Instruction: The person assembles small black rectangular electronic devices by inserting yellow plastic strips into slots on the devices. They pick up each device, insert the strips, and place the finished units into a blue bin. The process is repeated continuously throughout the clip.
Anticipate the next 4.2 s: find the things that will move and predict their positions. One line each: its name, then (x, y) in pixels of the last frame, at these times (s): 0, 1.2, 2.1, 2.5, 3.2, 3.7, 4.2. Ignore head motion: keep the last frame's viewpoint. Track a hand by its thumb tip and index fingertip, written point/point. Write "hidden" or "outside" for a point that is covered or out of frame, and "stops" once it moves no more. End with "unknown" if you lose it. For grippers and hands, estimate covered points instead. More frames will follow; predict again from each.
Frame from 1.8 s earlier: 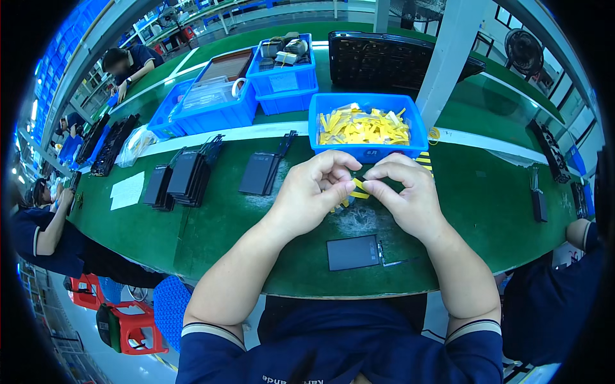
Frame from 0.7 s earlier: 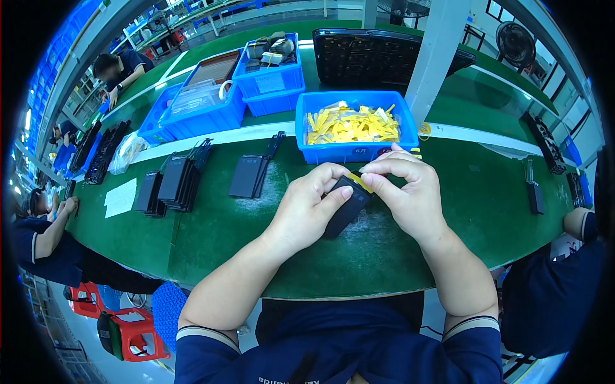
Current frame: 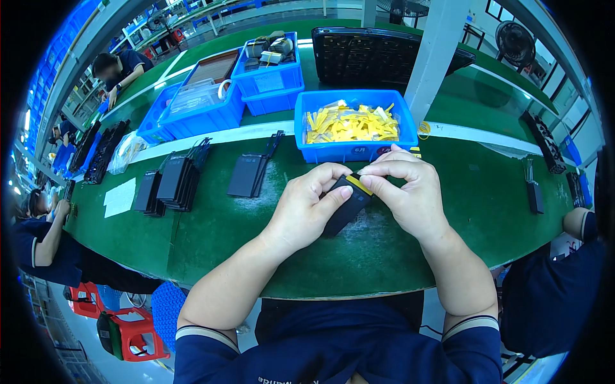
black phone screen with flex cable: (346, 204) (337, 202) (346, 203) (347, 195) (259, 175) (260, 160) (243, 173)
short film piece with yellow strips: (360, 182) (349, 183) (354, 177) (355, 172) (351, 181) (347, 183) (345, 181)
left hand: (346, 191)/(348, 178) (338, 176)/(337, 167) (341, 189)/(339, 171) (349, 188)/(344, 172) (255, 142)/(241, 134) (262, 173)/(238, 137) (317, 170)/(306, 139)
right hand: (366, 180)/(366, 175) (358, 195)/(361, 193) (372, 186)/(366, 175) (370, 180)/(376, 177) (370, 188)/(373, 187) (365, 190)/(370, 186) (358, 188)/(362, 185)

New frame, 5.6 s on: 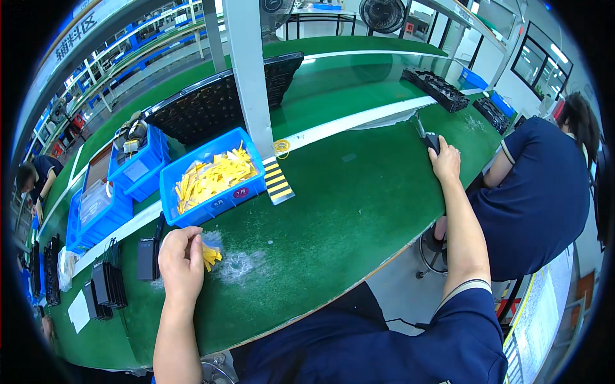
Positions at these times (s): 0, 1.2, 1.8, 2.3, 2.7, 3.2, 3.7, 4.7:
black phone screen with flex cable: (432, 143) (221, 261) (235, 295) (237, 283) (244, 286) (247, 285) stops
stack of black plastic trays: (436, 90) (436, 90) (436, 90) (433, 86) (430, 90) (371, 85) (363, 178) (358, 203)
left hand: (196, 240)/(196, 235) (217, 253)/(234, 242) (234, 311)/(226, 283) (237, 295)/(235, 273) (244, 297)/(239, 266) (251, 310)/(240, 268) (258, 302)/(246, 258) (259, 296)/(248, 253)
right hand: (431, 150)/(442, 136) (255, 275)/(244, 231) (441, 117)/(442, 113) (452, 107)/(452, 96) (434, 110)/(432, 96) (374, 111)/(368, 95) (357, 247)/(355, 205) (352, 268)/(350, 236)

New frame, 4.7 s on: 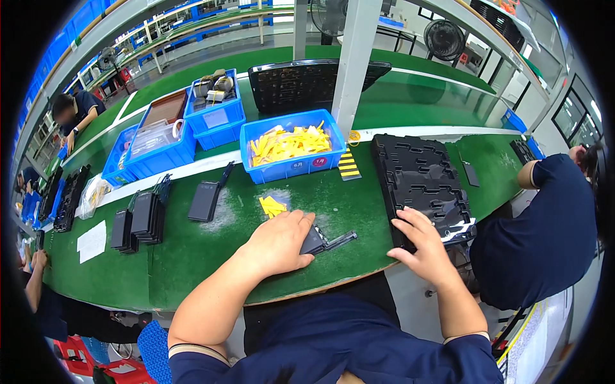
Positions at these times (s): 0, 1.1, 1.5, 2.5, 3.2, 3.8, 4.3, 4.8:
black phone screen with flex cable: (310, 242) (330, 237) (322, 239) (297, 244) (297, 244) (297, 244) (297, 244) (290, 209)
stack of black plastic trays: (421, 187) (189, 178) (101, 157) (115, 154) stops
film sheet with yellow and black strips: (348, 164) (348, 164) (348, 164) (349, 166) (299, 136) (321, 146) (319, 155) (306, 174)
left hand: (309, 257)/(309, 216) (320, 248)/(323, 221) (319, 202)/(334, 190) (303, 237)/(300, 192) (282, 184)/(279, 166) (271, 196)/(267, 189) (282, 204)/(274, 193) (293, 199)/(291, 188)
right hand: (396, 249)/(402, 220) (293, 151)/(286, 140) (119, 135)/(126, 136) (347, 168)/(364, 163) (312, 144)/(315, 144) (312, 157)/(312, 153) (310, 164)/(308, 151) (305, 177)/(306, 168)

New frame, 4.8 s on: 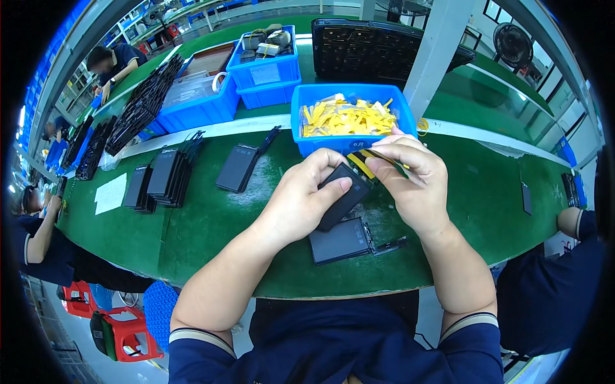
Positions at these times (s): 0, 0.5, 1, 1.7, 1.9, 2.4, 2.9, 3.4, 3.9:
black phone screen with flex cable: (342, 197) (345, 194) (345, 195) (335, 183) (338, 183) (339, 185) (339, 191) (342, 187) (248, 152)
film sheet with yellow and black strips: (375, 161) (382, 169) (385, 186) (360, 210) (378, 202) (377, 200) (366, 199) (369, 189) (368, 163)
left hand: (347, 186)/(347, 171) (350, 183)/(352, 163) (346, 182)/(348, 166) (341, 169)/(340, 152) (340, 175)/(339, 151) (340, 173)/(340, 153) (345, 180)/(342, 159) (339, 178)/(339, 158) (256, 133)/(244, 122)
right hand: (369, 163)/(373, 153) (369, 173)/(369, 158) (366, 176)/(372, 163) (363, 187)/(366, 179) (369, 180)/(373, 171) (379, 179)/(379, 162) (376, 179)/(369, 160) (376, 176)/(377, 167) (360, 174)/(365, 166)

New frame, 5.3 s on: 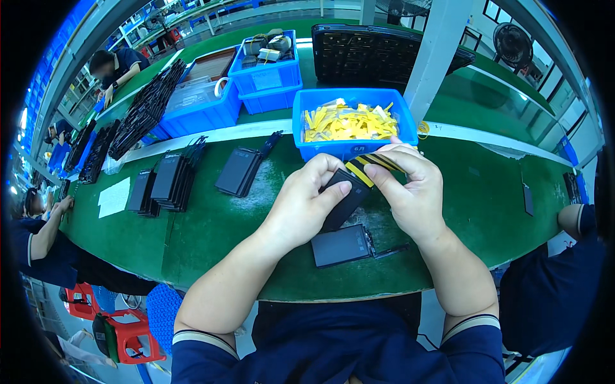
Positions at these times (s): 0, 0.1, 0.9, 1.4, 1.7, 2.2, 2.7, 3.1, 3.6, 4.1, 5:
black phone screen with flex cable: (344, 200) (344, 200) (347, 205) (332, 195) (335, 192) (342, 191) (341, 199) (353, 178) (240, 166) (249, 158) (235, 171)
film sheet with yellow and black strips: (373, 166) (372, 166) (376, 172) (363, 187) (368, 195) (373, 188) (374, 177) (411, 144) (406, 158) (376, 168) (379, 159)
left hand: (348, 188)/(347, 177) (347, 185)/(349, 174) (349, 191)/(349, 178) (337, 179)/(335, 166) (339, 175)/(338, 162) (343, 181)/(343, 158) (352, 180)/(347, 157) (371, 176)/(361, 158) (289, 130)/(285, 124) (258, 135)/(244, 120) (336, 194)/(329, 176)
right hand: (370, 171)/(369, 160) (370, 172)/(368, 161) (363, 179)/(369, 167) (376, 183)/(375, 173) (370, 186)/(374, 180) (371, 190)/(373, 177) (378, 177)/(370, 164) (404, 151)/(404, 134) (396, 164)/(396, 145) (368, 180)/(372, 162) (373, 163)/(373, 150)

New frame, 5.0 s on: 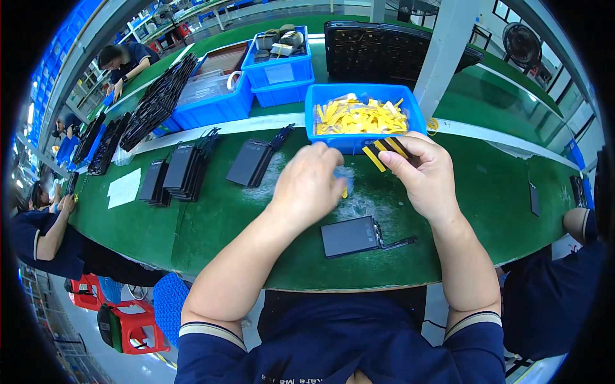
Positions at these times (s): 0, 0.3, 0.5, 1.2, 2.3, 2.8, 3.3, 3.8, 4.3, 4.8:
black phone screen with flex cable: (349, 236) (364, 230) (352, 196) hidden (347, 183) (351, 182) (355, 191) (355, 184) (259, 147) (247, 159)
film sheet with yellow and black strips: (388, 153) (384, 155) (381, 161) (379, 167) (388, 181) (378, 178) (362, 179) (376, 163) (371, 162) (362, 174)
left hand: (346, 187)/(339, 168) (368, 237)/(360, 210) (358, 188)/(357, 172) unknown
right hand: (383, 156)/(382, 143) (381, 160)/(382, 147) (382, 161)/(384, 151) (377, 168)/(377, 159) (384, 176)/(387, 169) (380, 179)/(380, 170) (381, 176)/(374, 163) (379, 170)/(387, 164) (372, 173)/(379, 163) (374, 166)/(376, 158)

